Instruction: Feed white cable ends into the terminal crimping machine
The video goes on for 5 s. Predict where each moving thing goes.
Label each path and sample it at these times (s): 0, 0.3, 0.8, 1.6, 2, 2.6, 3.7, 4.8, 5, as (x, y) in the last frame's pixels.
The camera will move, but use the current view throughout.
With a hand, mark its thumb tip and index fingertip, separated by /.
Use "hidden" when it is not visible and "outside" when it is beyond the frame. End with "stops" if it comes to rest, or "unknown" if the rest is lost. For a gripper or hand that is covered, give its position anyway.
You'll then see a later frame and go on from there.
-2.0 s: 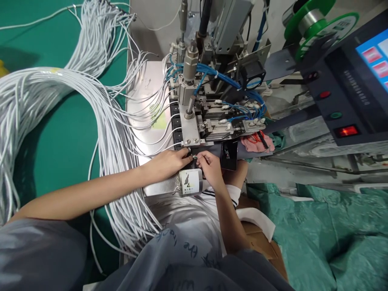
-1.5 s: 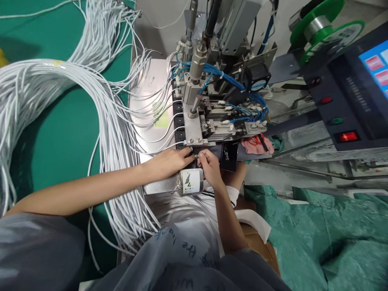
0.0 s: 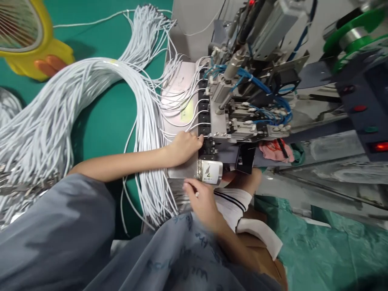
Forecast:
white cable: hidden (173, 192) (171, 191) (177, 185) (215, 164) (218, 154) stops
left hand: (194, 142)/(198, 139) (194, 139)/(195, 140) (208, 148)/(201, 149) (221, 173)/(209, 171) (221, 162)/(219, 158) (219, 155)/(223, 156) (216, 153)/(215, 154) (203, 154)/(214, 151) (203, 153)/(214, 150)
right hand: (187, 184)/(183, 184) (168, 181)/(170, 193) (165, 188)/(166, 189) (175, 185)/(173, 186) (211, 163)/(207, 164) (223, 153)/(223, 154) (223, 150)/(221, 162) (219, 152)/(218, 155) (219, 151)/(218, 155)

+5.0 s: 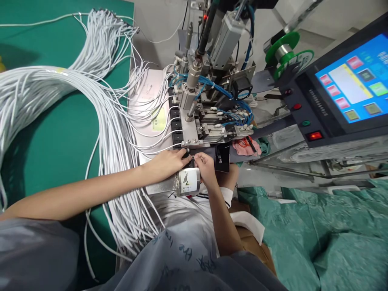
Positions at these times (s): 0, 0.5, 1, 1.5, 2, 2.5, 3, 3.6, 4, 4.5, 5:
white cable: (192, 158) (188, 157) (173, 146) (166, 148) stops
white cable: hidden hidden hidden (174, 194) (195, 170) (193, 171) (192, 169) (192, 168) (191, 159) stops
left hand: (179, 160)/(191, 155) (173, 159)/(175, 162) (168, 149)/(172, 147) (195, 176)/(198, 173) (195, 170)/(199, 171) (190, 167)/(193, 171) (189, 167)/(189, 172) (189, 167)/(190, 169) (180, 159)/(184, 159) (179, 161)/(190, 156) (179, 161)/(189, 156)
right hand: (195, 155)/(195, 159) (194, 154)/(194, 160) (165, 197)/(164, 198) (180, 191)/(180, 194) (200, 164)/(197, 167) (198, 166)/(195, 172) (197, 166)/(196, 172) (199, 163)/(199, 175) (199, 156)/(195, 159) (194, 157)/(195, 160) (193, 154)/(194, 158)

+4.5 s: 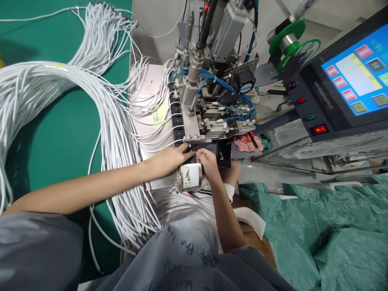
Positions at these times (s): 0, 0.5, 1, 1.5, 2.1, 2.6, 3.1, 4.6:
white cable: (194, 154) (194, 154) (188, 154) (172, 146) (166, 134) stops
white cable: hidden hidden hidden (159, 187) (196, 150) (194, 150) (194, 154) (193, 154)
left hand: (181, 157)/(192, 152) (181, 157)/(191, 152) (173, 157)/(173, 161) (168, 144)/(173, 141) (191, 153)/(197, 153) (191, 151)/(196, 153) (191, 155)/(194, 157) (184, 157)/(193, 153)
right hand: (196, 153)/(197, 157) (195, 150)/(196, 154) (197, 150)/(198, 156) (157, 199)/(158, 198) (197, 151)/(202, 148) (197, 149)/(195, 150) (197, 151)/(194, 154) (197, 151)/(197, 157)

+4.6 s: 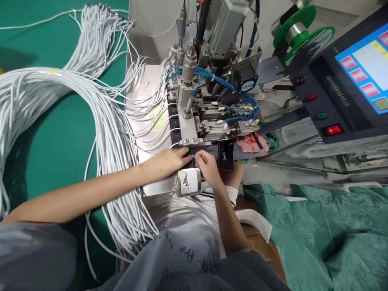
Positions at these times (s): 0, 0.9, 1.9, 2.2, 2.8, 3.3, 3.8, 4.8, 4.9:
white cable: (192, 157) (180, 157) (165, 146) stops
white cable: hidden hidden (150, 205) (181, 185) (197, 173) (195, 174) (195, 171) stops
left hand: (181, 161)/(191, 157) (171, 162)/(173, 162) (187, 169)/(177, 173) (194, 176)/(198, 171) (193, 173)/(196, 177) (193, 175)/(197, 180) (190, 174)/(195, 175) (187, 171)/(193, 171) (185, 169)/(191, 168)
right hand: (195, 154)/(196, 160) (211, 153)/(208, 162) (146, 202)/(143, 209) (180, 183)/(180, 190) (203, 173)/(200, 169) (198, 172)/(194, 173) (199, 167)/(196, 175) (198, 166)/(197, 178) (197, 167)/(200, 181)

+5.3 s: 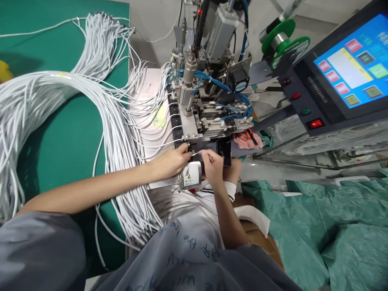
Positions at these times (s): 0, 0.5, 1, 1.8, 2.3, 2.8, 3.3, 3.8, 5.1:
white cable: (193, 154) (194, 152) (193, 152) (194, 152) (194, 151) (193, 152) (188, 152) (171, 144) (170, 145)
white cable: hidden hidden hidden hidden hidden hidden hidden (153, 179) (196, 160)
left hand: (188, 159)/(189, 158) (181, 156)/(193, 151) (182, 156)/(193, 151) (181, 155)/(192, 152) (182, 154)/(193, 151) (181, 155)/(193, 151) (173, 155)/(173, 159) (170, 143)/(171, 145) (198, 162)/(199, 166)
right hand: (203, 152)/(197, 155) (196, 150)/(195, 153) (196, 149)/(195, 153) (195, 149)/(195, 151) (196, 149)/(196, 152) (195, 148)/(196, 151) (196, 147)/(198, 154) (154, 180)/(148, 177) (199, 159)/(196, 159)

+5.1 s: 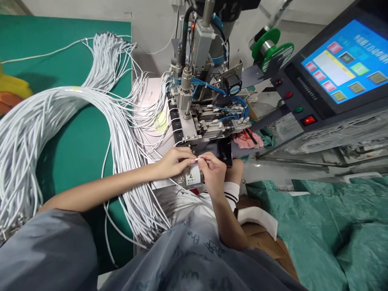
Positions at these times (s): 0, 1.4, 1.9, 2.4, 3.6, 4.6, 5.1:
white cable: (196, 159) (196, 156) (193, 152) (194, 152) (189, 155) (168, 149) (168, 149)
white cable: hidden hidden hidden hidden hidden (196, 179) (200, 168)
left hand: (198, 160)/(199, 165) (194, 159)/(197, 160) (187, 156)/(186, 160) (186, 156)/(193, 155) (175, 157)/(177, 160) (201, 180)/(206, 170) (199, 169)/(203, 171)
right hand: (199, 158)/(196, 159) (199, 152)/(196, 158) (198, 151)/(197, 153) (196, 151)/(197, 153) (199, 149)/(199, 154) (201, 183)/(199, 180) (203, 170)/(199, 172)

